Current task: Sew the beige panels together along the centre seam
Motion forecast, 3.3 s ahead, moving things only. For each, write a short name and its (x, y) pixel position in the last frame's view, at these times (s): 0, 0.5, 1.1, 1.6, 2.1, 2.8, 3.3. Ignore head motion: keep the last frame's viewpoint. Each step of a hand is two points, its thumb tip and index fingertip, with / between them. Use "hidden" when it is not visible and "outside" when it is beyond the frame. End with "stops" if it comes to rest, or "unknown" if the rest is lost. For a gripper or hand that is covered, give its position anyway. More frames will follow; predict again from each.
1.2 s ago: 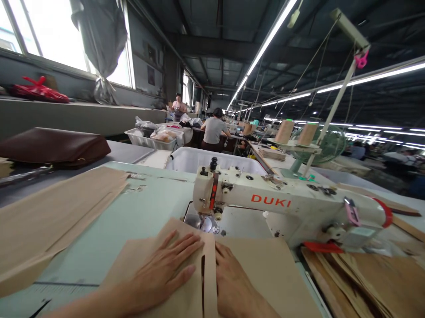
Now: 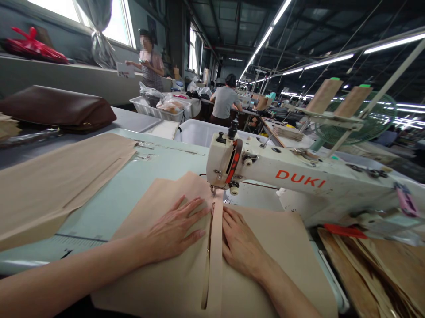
beige panel with slit: (166, 261) (167, 239) (172, 216) (172, 215) (165, 248) (147, 271) (148, 259)
beige panel with zipper: (276, 258) (272, 251) (268, 229) (269, 233) (274, 255) (280, 272) (276, 269)
left hand: (202, 231)/(212, 210) (206, 233)/(213, 209) (205, 224)/(215, 200) (207, 225)/(216, 200) outside/(211, 304) (190, 296)/(206, 263) outside/(209, 306)
right hand: (219, 234)/(209, 213) (220, 219)/(215, 204) (218, 216)/(213, 200) (218, 215)/(213, 199) outside (218, 300)/(209, 298) (211, 310)/(202, 312)

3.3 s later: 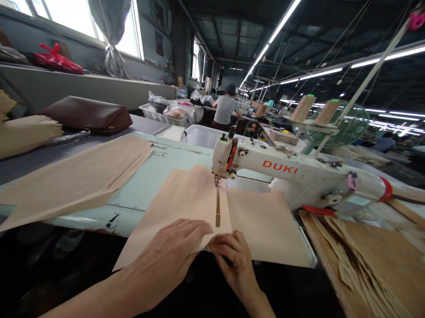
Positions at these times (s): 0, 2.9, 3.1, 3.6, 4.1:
beige panel with slit: (178, 210) (186, 187) (187, 183) (188, 175) (192, 170)
beige panel with zipper: (260, 225) (259, 197) (258, 197) (256, 191) (254, 187)
left hand: (198, 245)/(216, 237) (206, 238)/(220, 204) (209, 230)/(222, 200) (212, 219)/(219, 192) (212, 214)/(222, 187)
right hand: (216, 250)/(210, 251) (222, 183)/(222, 183) (225, 191)/(219, 190) stops

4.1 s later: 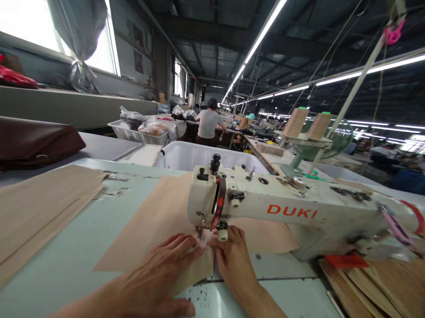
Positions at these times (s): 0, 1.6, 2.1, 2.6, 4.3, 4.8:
beige panel with slit: (158, 223) (236, 235) (234, 240) (232, 246) (239, 239) (239, 238)
beige panel with zipper: (256, 237) (237, 301) (234, 315) outside (246, 268) (245, 269)
left hand: (191, 317)/(208, 247) (200, 284)/(210, 245) unknown
right hand: (217, 245)/(204, 245) (402, 174)/(398, 187) unknown

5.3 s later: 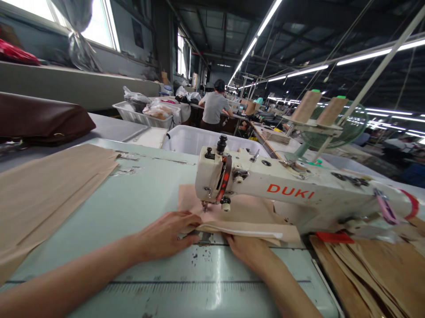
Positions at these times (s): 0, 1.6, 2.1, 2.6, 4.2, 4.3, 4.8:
beige panel with slit: (239, 215) (232, 210) (231, 211) (234, 207) (237, 205) stops
left hand: (198, 235)/(205, 224) (199, 253)/(209, 217) (200, 253)/(209, 216) (198, 246)/(205, 217) (195, 241)/(211, 214) (195, 241)/(211, 213) (199, 236)/(212, 214)

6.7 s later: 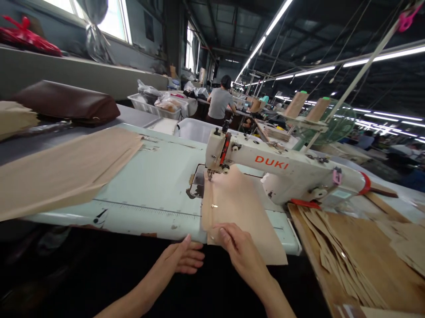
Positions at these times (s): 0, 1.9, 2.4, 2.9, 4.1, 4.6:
beige panel with slit: (239, 212) (234, 197) (232, 196) (232, 193) (235, 202) (236, 197)
left hand: (192, 233)/(202, 248) (202, 212)/(213, 191) (202, 206)/(212, 187) (202, 204)/(212, 188) (197, 216)/(212, 202) (196, 218)/(210, 201)

